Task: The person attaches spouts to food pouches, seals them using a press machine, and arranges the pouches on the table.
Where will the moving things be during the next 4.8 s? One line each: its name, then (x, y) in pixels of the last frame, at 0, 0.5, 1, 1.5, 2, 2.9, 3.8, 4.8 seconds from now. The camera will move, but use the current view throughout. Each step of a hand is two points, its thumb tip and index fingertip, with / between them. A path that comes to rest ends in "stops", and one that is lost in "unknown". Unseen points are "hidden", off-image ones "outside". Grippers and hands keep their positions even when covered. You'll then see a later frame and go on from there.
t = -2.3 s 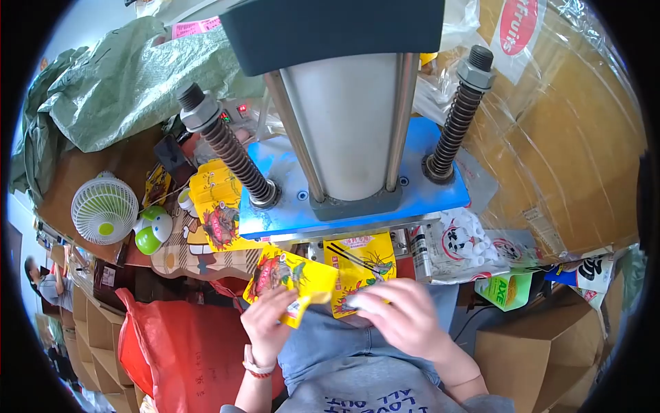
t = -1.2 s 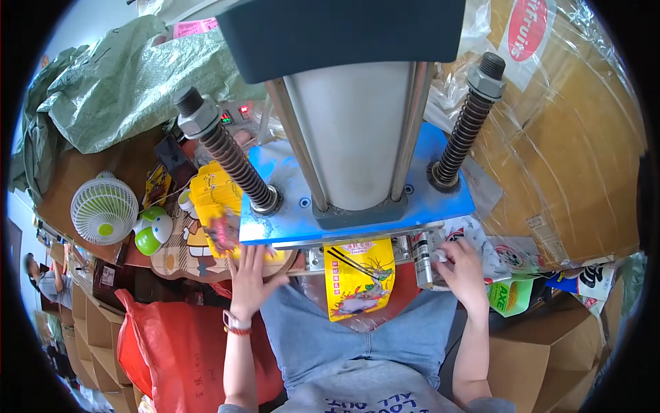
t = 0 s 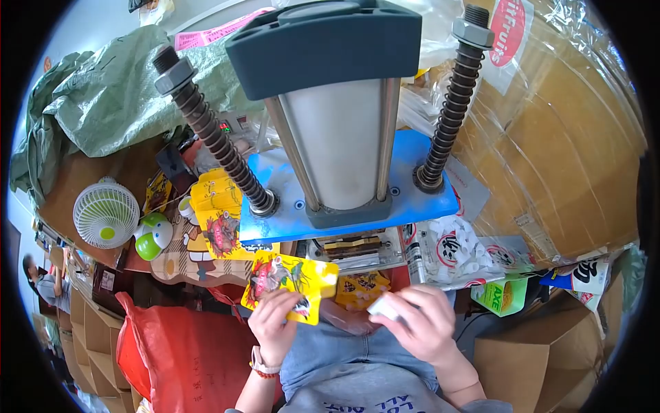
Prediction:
yellow food pouch: (289, 286) (356, 300) (354, 272) (354, 272) hidden hidden hidden hidden
yellow food pouch: (233, 233) (233, 233) (229, 233) (299, 299) (348, 280) (354, 270) hidden hidden
yellow food pouch: hidden hidden hidden (231, 234) (231, 234) (299, 293) (299, 290) (354, 265)
white plastic spout: (383, 307) (357, 257) hidden hidden hidden hidden hidden hidden
white plastic spout: hidden hidden (437, 272) (350, 311) (352, 241) hidden hidden hidden
white plastic spout: hidden hidden hidden hidden hidden (350, 310) (351, 292) hidden
left hand: (287, 312)/(297, 296) (345, 289)/(351, 294) (283, 252)/(264, 234) (301, 327)/(311, 316) (341, 266)/(346, 267) (291, 311)/(291, 301) (314, 316)/(315, 306) (277, 263)/(258, 242)
right hand: (371, 321)/(384, 297) (394, 300)/(408, 264) (437, 277)/(438, 267) (343, 336)/(345, 318) (437, 268)/(454, 245) (349, 330)/(353, 320) (352, 324)/(347, 312) (448, 285)/(448, 272)

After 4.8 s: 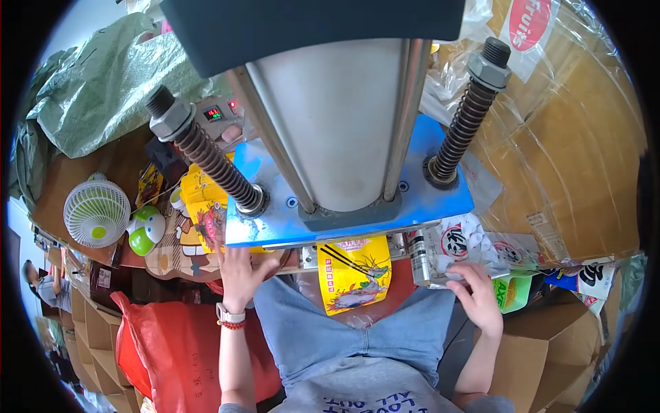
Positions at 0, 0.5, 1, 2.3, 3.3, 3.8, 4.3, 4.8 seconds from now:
yellow food pouch: (219, 227) (285, 298) (354, 287) (353, 280) hidden hidden hidden hidden
yellow food pouch: hidden (219, 228) (219, 228) (257, 268) (352, 280) (357, 278) (357, 278) hidden
yellow food pouch: hidden hidden hidden (217, 225) (217, 225) (223, 233) (272, 282) (348, 323)
white plastic spout: (453, 276) (335, 294) (353, 243) hidden hidden hidden hidden hidden
white plastic spout: hidden hidden hidden (358, 310) hidden hidden (352, 243) hidden
white plastic spout: hidden hidden hidden hidden hidden (458, 243) (463, 247) (374, 313)
left hand: (272, 258)/(251, 236) (284, 314)/(290, 302) (345, 281)/(350, 279) (259, 285)/(265, 267) (346, 261)/(350, 257) (283, 274)/(271, 248) (287, 294)/(277, 289) (350, 331)/(351, 320)
right hand: (453, 283)/(454, 269) (344, 323)/(339, 304) (415, 278)/(433, 246) (353, 323)/(355, 302) (455, 253)/(468, 237) (458, 251)/(466, 230) (462, 267)/(464, 253) (373, 339)/(370, 303)

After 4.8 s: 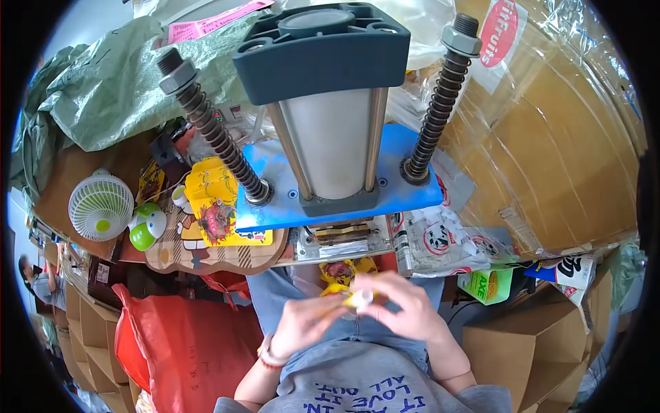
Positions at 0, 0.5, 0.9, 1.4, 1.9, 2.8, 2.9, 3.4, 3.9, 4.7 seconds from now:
yellow food pouch: (338, 298) (345, 269) (344, 265) (342, 261) (349, 273) hidden hidden hidden hidden hidden
white plastic spout: (362, 298) hidden hidden hidden (341, 269) hidden hidden hidden hidden hidden
left hand: (340, 312)/(342, 301) (335, 246)/(338, 241) (312, 249)/(320, 254) (322, 251)/(329, 251) (294, 244)/(285, 234) (224, 223)/(209, 175) (224, 217)/(206, 170) (224, 231)/(215, 204) (250, 242)/(232, 220) (281, 237)/(250, 198)
right hand: (360, 316)/(357, 281) (425, 248)/(427, 229) (415, 249)/(415, 225) (416, 246)/(418, 227) outside (271, 360)/(256, 349) (256, 337)/(247, 329) (247, 260)/(244, 250) (261, 289)/(257, 285) (350, 314)/(345, 311)

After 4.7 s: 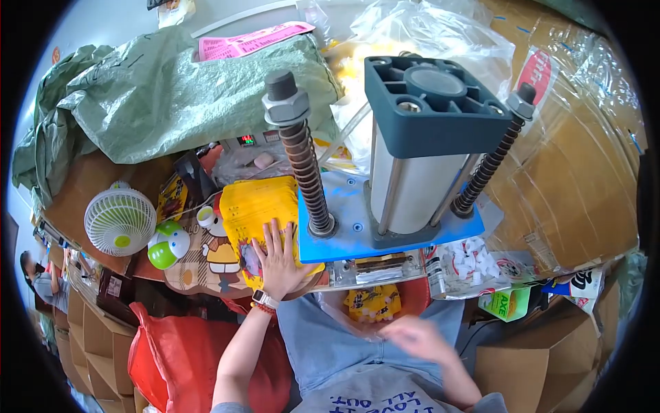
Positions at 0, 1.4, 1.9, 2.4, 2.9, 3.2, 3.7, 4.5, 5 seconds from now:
yellow food pouch: hidden (376, 314) (411, 291) (418, 284) (418, 284) (418, 284) hidden hidden hidden
yellow food pouch: hidden hidden hidden (282, 263) (373, 326) (393, 320) (397, 293) (400, 298) (400, 298)
yellow food pouch: hidden hidden hidden hidden hidden hidden hidden (332, 302) (398, 325)
white plastic spout: hidden (399, 314) (378, 259) hidden hidden hidden hidden hidden hidden
white plastic spout: hidden hidden hidden (462, 286) (393, 325) hidden hidden hidden hidden
white plastic spout: hidden hidden hidden hidden hidden hidden hidden (433, 313) (410, 319)
left hand: (317, 264)/(287, 224) (335, 337)/(346, 322) (375, 290)/(379, 289) (315, 282)/(288, 258) (345, 339)/(350, 326) (370, 339)/(373, 326) (380, 287)/(382, 284) (314, 324)/(323, 309) (372, 335)/(380, 323)
right hand: (391, 336)/(386, 333) (407, 328)/(399, 317) (455, 291)/(468, 265) (457, 292)/(460, 273) (390, 353)/(392, 337) (410, 345)/(411, 329) (462, 273)/(465, 262) (420, 326)/(433, 307) (398, 335)/(403, 309)

